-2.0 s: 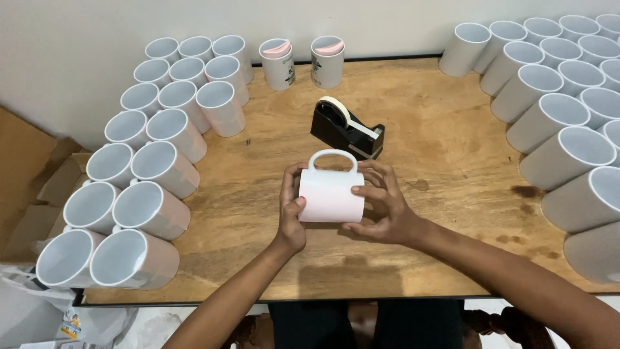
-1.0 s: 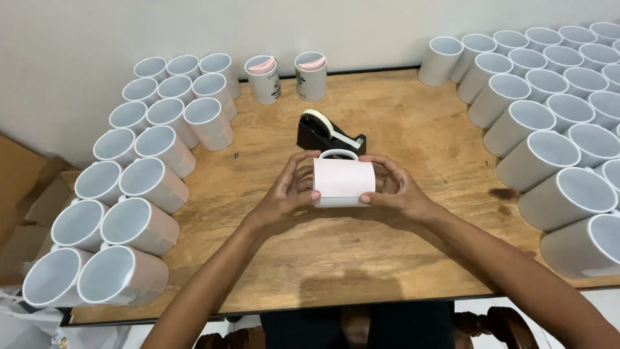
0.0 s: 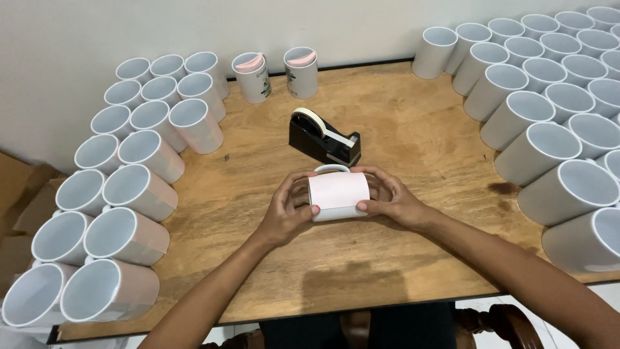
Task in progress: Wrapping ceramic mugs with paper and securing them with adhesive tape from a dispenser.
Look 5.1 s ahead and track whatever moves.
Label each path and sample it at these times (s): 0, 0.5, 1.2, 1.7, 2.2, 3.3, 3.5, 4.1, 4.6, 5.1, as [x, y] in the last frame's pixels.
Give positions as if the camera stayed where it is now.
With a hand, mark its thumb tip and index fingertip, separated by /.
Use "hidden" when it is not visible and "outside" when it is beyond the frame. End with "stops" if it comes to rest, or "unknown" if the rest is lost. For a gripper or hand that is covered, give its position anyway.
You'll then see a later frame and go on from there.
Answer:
white ceramic mug: [339, 195] [337, 196] [334, 195] [335, 196] [335, 195] [329, 188] [317, 182] [318, 183] [318, 183] [325, 187]
pink paper sheet: [339, 190] [337, 191] [334, 191] [336, 193] [336, 192] [330, 184] [319, 177] stops
piece of adhesive tape: hidden hidden hidden hidden hidden [364, 158] [337, 190] [330, 194] [331, 199] hidden
left hand: [320, 203]/[315, 168] [321, 202]/[312, 169] [319, 204]/[309, 172] [323, 207]/[313, 174] [324, 207]/[313, 175] [321, 202]/[304, 173] [313, 196]/[293, 170] [315, 200]/[293, 171] [313, 198]/[292, 172] [307, 192]/[297, 172]
right hand: [356, 207]/[350, 169] [357, 207]/[349, 168] [343, 137]/[343, 137] [363, 128]/[360, 132] [363, 148]/[376, 142] [368, 162]/[386, 154] [339, 189]/[358, 190] [325, 193]/[347, 206] [328, 198]/[353, 207] [323, 199]/[349, 155]

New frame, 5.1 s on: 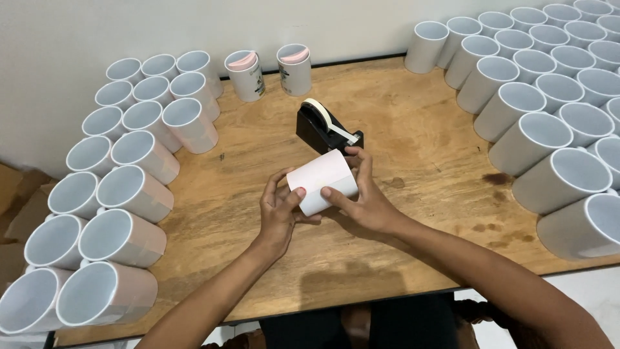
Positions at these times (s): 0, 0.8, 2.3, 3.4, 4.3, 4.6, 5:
pink paper sheet: [319, 174] [318, 173] [322, 177] [324, 177] [330, 190] [325, 186] [321, 192]
left hand: [304, 188]/[294, 168] [305, 193]/[287, 169] [318, 204]/[288, 182] [321, 209]/[290, 183] [305, 197]/[302, 174] [300, 168]/[307, 157] [300, 170]/[312, 160]
right hand: [321, 194]/[345, 150] [322, 194]/[347, 147] [337, 195]/[341, 149] [334, 202]/[342, 148] [353, 164]/[344, 159] [348, 163]/[345, 160] [342, 168]/[344, 164]

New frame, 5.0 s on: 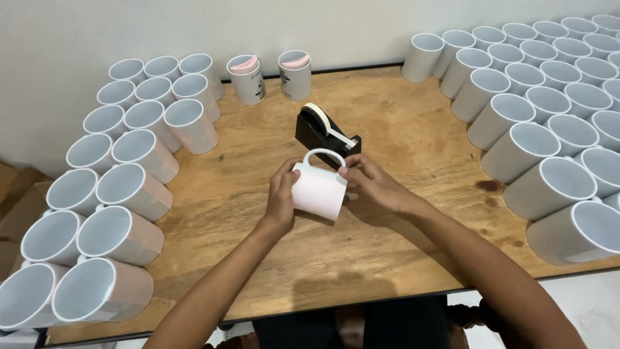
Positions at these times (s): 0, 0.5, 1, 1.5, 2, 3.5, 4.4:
white ceramic mug: [320, 189] [317, 207] [313, 213] [313, 213] [310, 217] stops
pink paper sheet: [318, 195] [311, 213] [306, 217] [306, 217] [303, 221] [307, 224] [306, 225]
piece of adhesive tape: hidden hidden hidden [356, 150] [340, 187] [317, 209] [315, 209]
left hand: [298, 173]/[310, 163] [307, 182]/[324, 174] [306, 186]/[324, 184] [306, 185]/[324, 183] [315, 189]/[329, 186] [318, 189]/[333, 191] [315, 192]/[332, 191]
right hand: [339, 171]/[341, 168] [347, 134]/[346, 139] [349, 132]/[349, 132] [357, 152]/[368, 140] [348, 188]/[360, 174] [322, 210]/[344, 198] [312, 208]/[321, 197]

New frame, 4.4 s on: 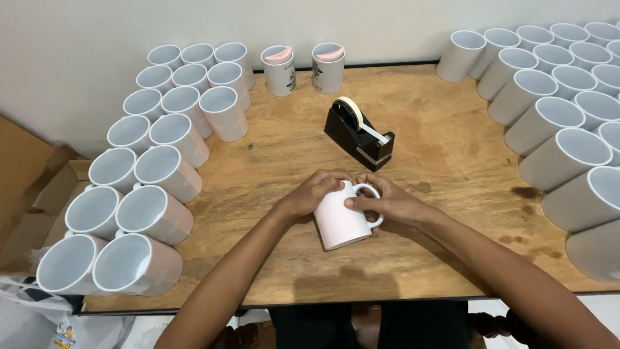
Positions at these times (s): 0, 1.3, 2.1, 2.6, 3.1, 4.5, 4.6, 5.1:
white ceramic mug: [342, 215] [341, 218] [344, 217] [344, 211] [347, 180] [325, 181] [324, 180] [326, 193]
pink paper sheet: hidden hidden hidden hidden hidden [323, 57] [324, 54] [349, 168]
left hand: [346, 186]/[363, 187] [346, 190]/[362, 189] [346, 188]/[360, 191] [342, 186]/[357, 180] [316, 162]/[330, 131] [309, 162]/[317, 150] [308, 161]/[317, 150] [314, 167]/[327, 157]
right hand: [344, 202]/[352, 192] [349, 199]/[354, 190] [353, 212]/[356, 190] [363, 178]/[359, 175] [360, 191]/[359, 152] [331, 57]/[328, 54] [332, 53]/[330, 51] [334, 141]/[322, 140]

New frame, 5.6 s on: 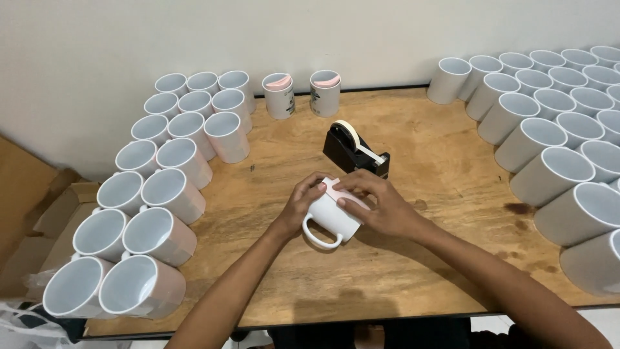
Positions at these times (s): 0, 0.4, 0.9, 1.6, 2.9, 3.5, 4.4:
white ceramic mug: [334, 212] [340, 210] [334, 201] [336, 199] [343, 190] stops
pink paper sheet: [347, 197] [351, 199] [336, 184] [339, 180] [344, 175] stops
left hand: [327, 184]/[338, 178] [335, 176]/[339, 180] [326, 170]/[331, 182] [324, 171]/[325, 181] [325, 178]/[323, 166] [324, 185]/[322, 155] [325, 188]/[324, 159]
right hand: [338, 204]/[334, 190] [341, 204]/[334, 190] [342, 185]/[340, 179] [354, 177]/[350, 179] [360, 178]/[356, 166] [364, 190]/[362, 161] [362, 196]/[360, 162]

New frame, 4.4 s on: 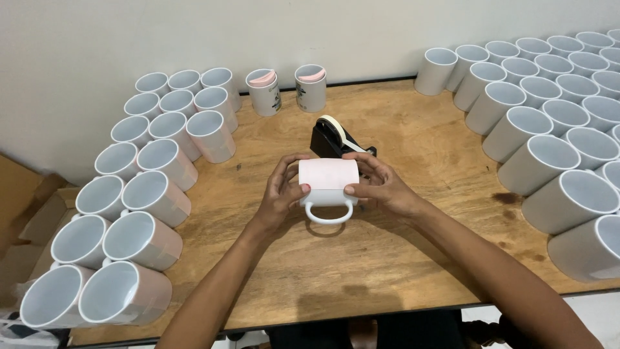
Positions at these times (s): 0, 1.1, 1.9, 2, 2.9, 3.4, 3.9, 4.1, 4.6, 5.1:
black tape dispenser: [338, 140] [338, 140] [342, 149] [341, 149] stops
piece of adhesive tape: hidden hidden hidden hidden hidden [374, 159] [387, 155] [351, 179] [342, 191] [339, 193]
left hand: [307, 185]/[307, 156] [310, 185]/[309, 162] [313, 187]/[311, 166] [314, 187]/[311, 166] [314, 186]/[309, 167] [315, 187]/[311, 167] [317, 185]/[310, 165] [320, 188]/[305, 168] [326, 196]/[308, 171] [327, 198]/[308, 174]
right hand: [346, 192]/[344, 157] [372, 145]/[370, 138] [371, 155]/[375, 148] [375, 161]/[383, 152] [374, 165]/[386, 148] [374, 164]/[393, 151] [386, 160]/[406, 150] [351, 175]/[373, 175] [342, 187]/[368, 194] [342, 192]/[369, 198]

